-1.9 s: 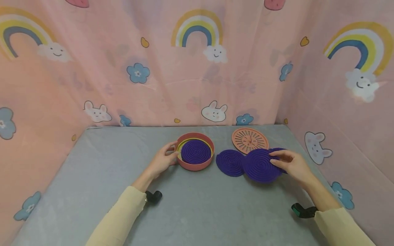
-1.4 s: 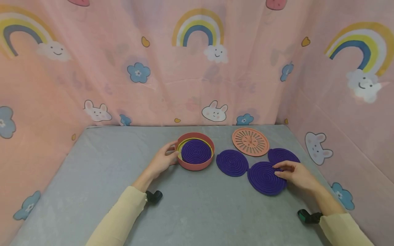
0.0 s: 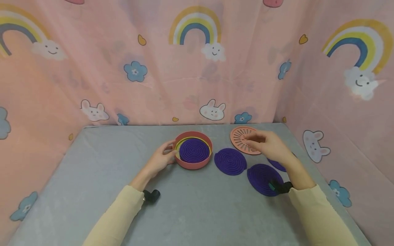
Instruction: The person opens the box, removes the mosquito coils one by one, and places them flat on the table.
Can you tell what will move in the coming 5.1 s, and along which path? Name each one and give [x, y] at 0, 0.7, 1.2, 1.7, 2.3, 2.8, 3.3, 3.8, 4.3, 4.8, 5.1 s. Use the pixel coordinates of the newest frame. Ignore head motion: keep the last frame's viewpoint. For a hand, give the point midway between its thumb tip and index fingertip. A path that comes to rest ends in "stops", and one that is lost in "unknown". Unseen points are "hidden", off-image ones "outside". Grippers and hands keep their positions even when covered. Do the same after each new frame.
purple mosquito coil: [194, 150] [194, 150] [194, 150] [194, 150] [194, 150] [194, 150] [194, 151] [194, 150] [194, 150] [190, 145] [182, 141]
left hand: [182, 146] [183, 146] [182, 145] [182, 145] [190, 136] [197, 137] [199, 139] [199, 140] [201, 142] [195, 135] [186, 132]
right hand: [249, 139] [222, 137] [213, 144] stops

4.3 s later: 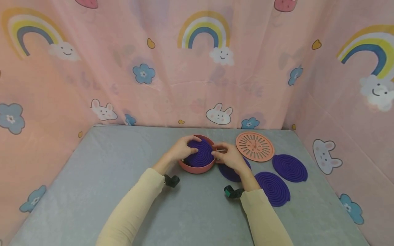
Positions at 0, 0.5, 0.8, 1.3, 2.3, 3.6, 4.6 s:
purple mosquito coil: [198, 153] [194, 148] [187, 144] [162, 142] [122, 150] stops
left hand: [205, 145] [199, 139] [191, 135] [167, 134] [125, 143] [128, 142] [177, 137]

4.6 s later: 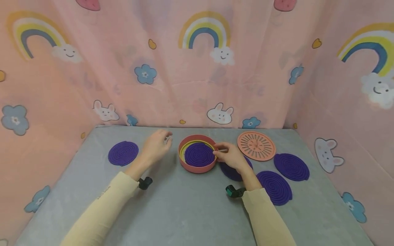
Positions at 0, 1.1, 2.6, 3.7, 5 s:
purple mosquito coil: [199, 154] [199, 154] [199, 152] [175, 140] [158, 151]
left hand: [178, 137] [204, 142] [208, 146] [182, 132] [163, 144]

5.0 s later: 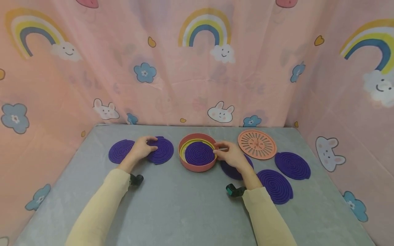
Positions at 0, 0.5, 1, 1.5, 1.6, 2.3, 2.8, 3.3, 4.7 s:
purple mosquito coil: [199, 154] [199, 154] [199, 154] [199, 154] [199, 154] [200, 154] [200, 152] [199, 151] [170, 143]
left hand: [164, 143] [167, 139] [180, 136] [198, 136] [200, 136] [205, 141] [205, 142] [207, 144] [177, 134]

